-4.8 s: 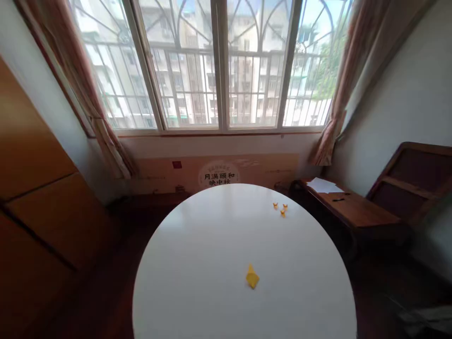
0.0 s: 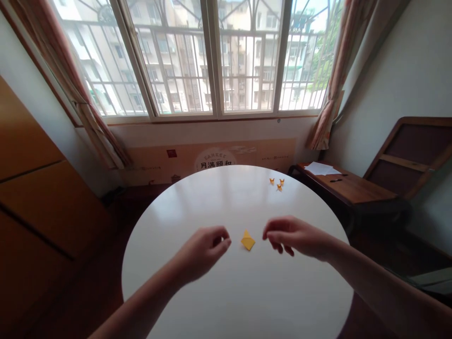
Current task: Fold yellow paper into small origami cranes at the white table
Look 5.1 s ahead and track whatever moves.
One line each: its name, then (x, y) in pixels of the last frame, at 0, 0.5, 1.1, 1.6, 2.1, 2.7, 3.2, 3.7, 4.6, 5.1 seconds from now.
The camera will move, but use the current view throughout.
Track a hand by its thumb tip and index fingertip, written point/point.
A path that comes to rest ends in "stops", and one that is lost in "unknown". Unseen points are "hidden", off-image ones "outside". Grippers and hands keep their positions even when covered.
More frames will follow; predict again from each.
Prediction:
partly folded yellow paper: (248, 242) (248, 242) (247, 238) (243, 234) stops
left hand: (229, 243)/(227, 250) (242, 222)/(238, 226) (246, 239)/(240, 237) (237, 229)/(242, 229) (237, 227)/(235, 230) (237, 230)/(236, 232) (237, 231)/(236, 233) (235, 237)/(244, 237) (236, 239)/(242, 244) (236, 245)/(245, 241)
right hand: (269, 241)/(264, 245) (259, 197)/(255, 195) (260, 199)/(255, 197) (254, 206)/(249, 205) (258, 228)/(248, 227) (254, 232)/(245, 229) (247, 237)/(242, 236) (247, 236)/(242, 236) (247, 230)/(244, 232) (247, 229)/(245, 232)

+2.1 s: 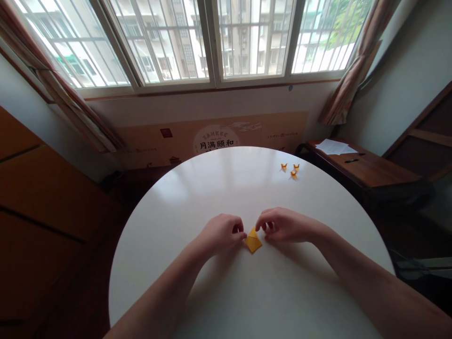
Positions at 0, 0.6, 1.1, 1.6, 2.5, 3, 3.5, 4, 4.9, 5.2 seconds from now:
left hand: (245, 235)/(243, 237) (245, 239)/(243, 240) (245, 240)/(244, 241) (243, 252)/(254, 251) (245, 257)/(253, 263) (245, 263)/(256, 256) (247, 264)/(260, 250) (248, 263)/(258, 255) (248, 263)/(257, 257) (246, 263)/(258, 252)
right hand: (271, 236)/(258, 235) (267, 242)/(255, 238) (258, 248)/(252, 246) (258, 248)/(252, 247) (257, 241)/(253, 241) (258, 237)/(255, 240) (257, 239)/(259, 242) stops

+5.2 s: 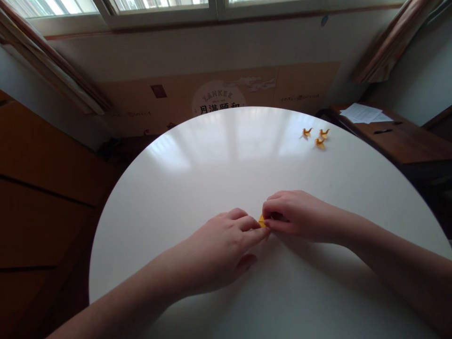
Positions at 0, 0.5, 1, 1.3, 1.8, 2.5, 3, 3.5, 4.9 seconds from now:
left hand: (254, 259)/(271, 245) (255, 255)/(265, 255) (254, 258)/(269, 248) (257, 258)/(270, 247) (255, 257)/(262, 259) (257, 257)/(268, 247) stops

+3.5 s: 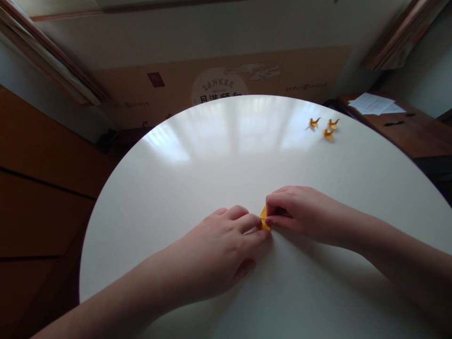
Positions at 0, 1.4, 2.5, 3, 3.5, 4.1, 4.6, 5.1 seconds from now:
partly folded yellow paper: (265, 219) (266, 219) (264, 220) (265, 230) (263, 218) (262, 218) (266, 218) (261, 216)
left hand: (256, 261)/(272, 244) (256, 264)/(271, 245) (254, 264)/(274, 243) (255, 234)/(276, 231) (254, 225)/(262, 218) (253, 224)/(261, 223) (259, 231)/(268, 225) (249, 220)/(249, 221)
right hand: (271, 219)/(275, 225) (273, 222)/(281, 223) (276, 205)/(275, 207) (281, 222)/(284, 220) (280, 193)/(284, 192) (285, 222)/(275, 213) (272, 220)/(265, 211) (269, 215)/(264, 213)

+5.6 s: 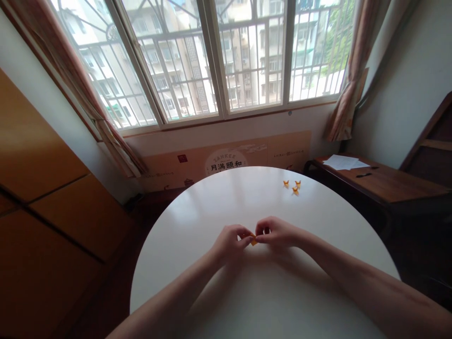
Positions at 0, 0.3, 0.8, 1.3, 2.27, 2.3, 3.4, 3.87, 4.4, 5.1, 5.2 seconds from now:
partly folded yellow paper: (254, 240) (253, 229) (249, 230) (251, 231) (252, 229) (252, 229) (249, 225) (253, 224) (254, 238) (250, 222) (250, 224)
left hand: (253, 238)/(255, 240) (251, 224)/(254, 232) (247, 224)/(249, 232) (249, 225)/(253, 229) (249, 229)/(253, 222) (249, 229)/(253, 222) (249, 225)/(250, 227) (256, 231)/(257, 237) (254, 228)/(253, 234) (250, 227)/(247, 232) (251, 230)/(249, 233)
right hand: (257, 240)/(258, 241) (258, 229)/(257, 231) (254, 225)/(255, 229) (251, 228)/(253, 231) (252, 225)/(254, 230) (252, 225)/(254, 229) (249, 224)/(251, 227) (252, 220)/(254, 226) (250, 228)/(255, 233) (252, 225)/(254, 217) (253, 226)/(253, 216)

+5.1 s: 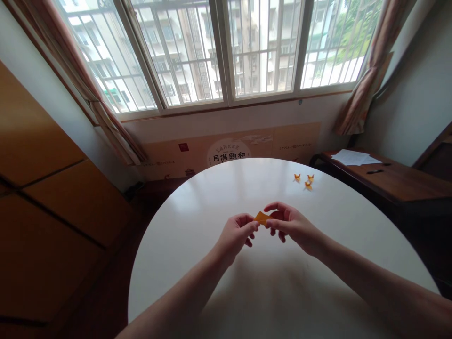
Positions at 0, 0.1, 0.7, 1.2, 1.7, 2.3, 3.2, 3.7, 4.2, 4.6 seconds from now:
partly folded yellow paper: (262, 218) (262, 220) (261, 225) (266, 223) (267, 224) (261, 220) (270, 243) stops
left hand: (261, 225)/(258, 229) (263, 228)/(260, 231) (262, 236)/(262, 238) (258, 236)/(258, 237) (267, 228)/(263, 232) (266, 231)/(266, 236) (260, 240)/(270, 246) (257, 243)/(266, 250) (261, 245)/(268, 246) (264, 242)/(267, 242)
right hand: (265, 223)/(265, 213) (265, 223)/(264, 212) (263, 231)/(257, 208) (270, 226)/(265, 200) (270, 228)/(263, 201) (267, 222)/(264, 200) (272, 235)/(256, 215) (278, 247)/(272, 244) (277, 246)/(270, 244) (277, 249)/(268, 243)

